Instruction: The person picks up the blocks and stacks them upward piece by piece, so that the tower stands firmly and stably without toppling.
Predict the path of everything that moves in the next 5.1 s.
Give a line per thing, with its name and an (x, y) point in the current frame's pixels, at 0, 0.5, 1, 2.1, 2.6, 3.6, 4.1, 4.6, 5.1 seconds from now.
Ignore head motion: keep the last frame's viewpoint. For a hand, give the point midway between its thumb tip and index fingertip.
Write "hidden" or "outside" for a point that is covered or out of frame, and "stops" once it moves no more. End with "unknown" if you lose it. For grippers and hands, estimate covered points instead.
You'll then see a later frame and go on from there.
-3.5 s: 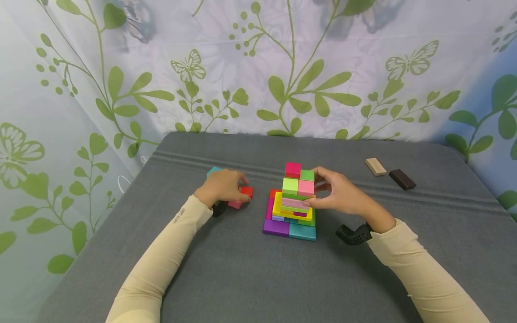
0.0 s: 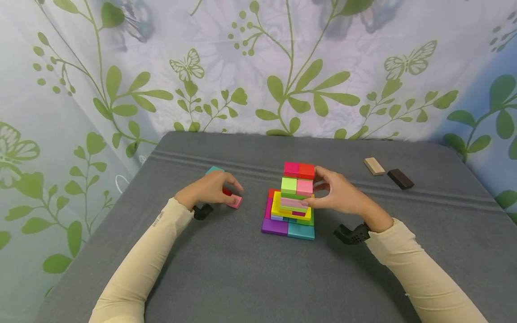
pink square block: (236, 201) (238, 196) (259, 184) (289, 182) stops
red square block: (227, 192) (227, 192) (227, 192) (227, 192) (227, 192) (227, 192) (230, 194) (233, 196) (252, 179)
left hand: (242, 198) (240, 200) (262, 188) (288, 186) (290, 184) (233, 189) (233, 200) (236, 196) (257, 182)

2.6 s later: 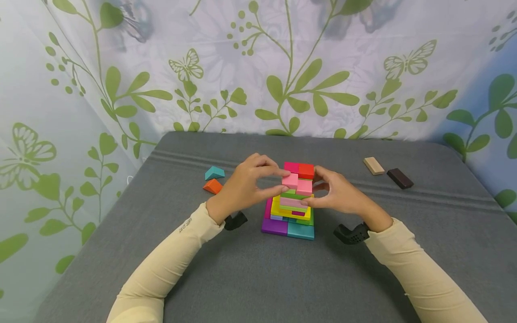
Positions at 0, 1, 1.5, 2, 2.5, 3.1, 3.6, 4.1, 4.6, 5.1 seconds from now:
red square block: (225, 194) (225, 194) (230, 195) (233, 196) (252, 179) (303, 176) (306, 181) stops
left hand: (289, 184) (232, 189) (233, 200) (236, 196) (257, 182) (308, 177) (314, 184) (292, 175) (286, 177) (286, 177)

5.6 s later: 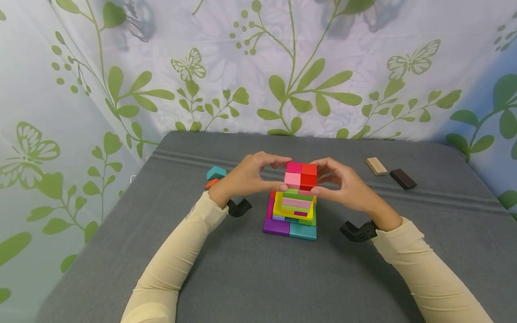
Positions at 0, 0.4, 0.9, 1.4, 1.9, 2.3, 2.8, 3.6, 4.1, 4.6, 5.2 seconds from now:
dark brown rectangular block: (403, 179) (403, 179) (401, 178) (400, 178) (406, 174) (395, 153) (357, 148) (311, 162) (303, 165) stops
left hand: (292, 175) (292, 175) (295, 178) (296, 182) stops
right hand: (315, 180) (316, 178) (368, 157) (411, 173) (421, 177) (403, 158) (368, 153) (322, 163) (315, 167) (313, 166) (345, 149)

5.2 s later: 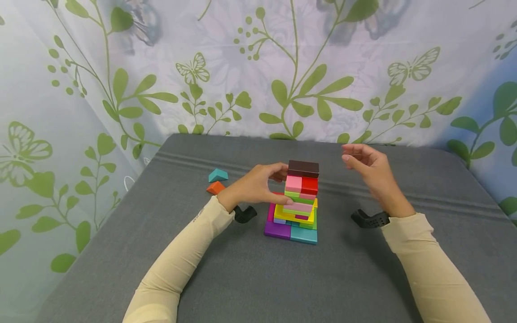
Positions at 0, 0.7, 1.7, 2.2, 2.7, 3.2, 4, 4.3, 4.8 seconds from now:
light wooden rectangular block: (377, 171) (376, 170) (372, 158) (351, 146) (321, 167) (303, 183) stops
left hand: (297, 187) (297, 187) (297, 188) (297, 188) (297, 189) (296, 187) (299, 174) stops
right hand: (347, 153) (389, 169) (385, 163) (367, 151) (341, 171) (324, 188) (321, 181) (319, 177) (318, 177)

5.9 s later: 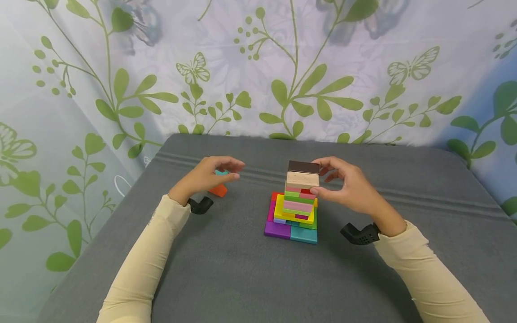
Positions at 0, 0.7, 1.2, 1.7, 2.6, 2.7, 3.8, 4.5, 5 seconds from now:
orange triangular block: (219, 190) (227, 189) (268, 157) (305, 160) stops
teal triangular block: (221, 173) (221, 173) (221, 173) (221, 173) (221, 173) (221, 173) (221, 173) (222, 173) (245, 158)
left hand: (245, 173) (227, 188) (267, 160) (309, 160) (311, 161) (310, 159) (222, 167) (222, 173) (246, 159)

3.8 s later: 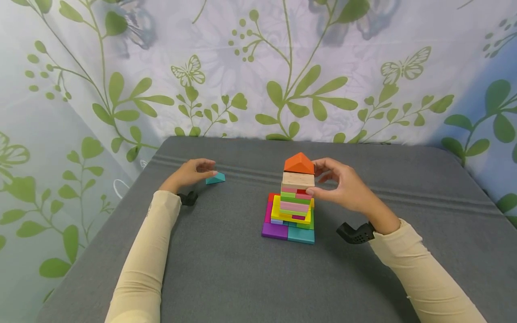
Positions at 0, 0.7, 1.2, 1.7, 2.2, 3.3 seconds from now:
teal triangular block: (216, 179) (217, 175) (239, 160) (273, 166) (296, 176) (299, 175)
left hand: (218, 169) (219, 174) (242, 161) (273, 167) (299, 179) (294, 172)

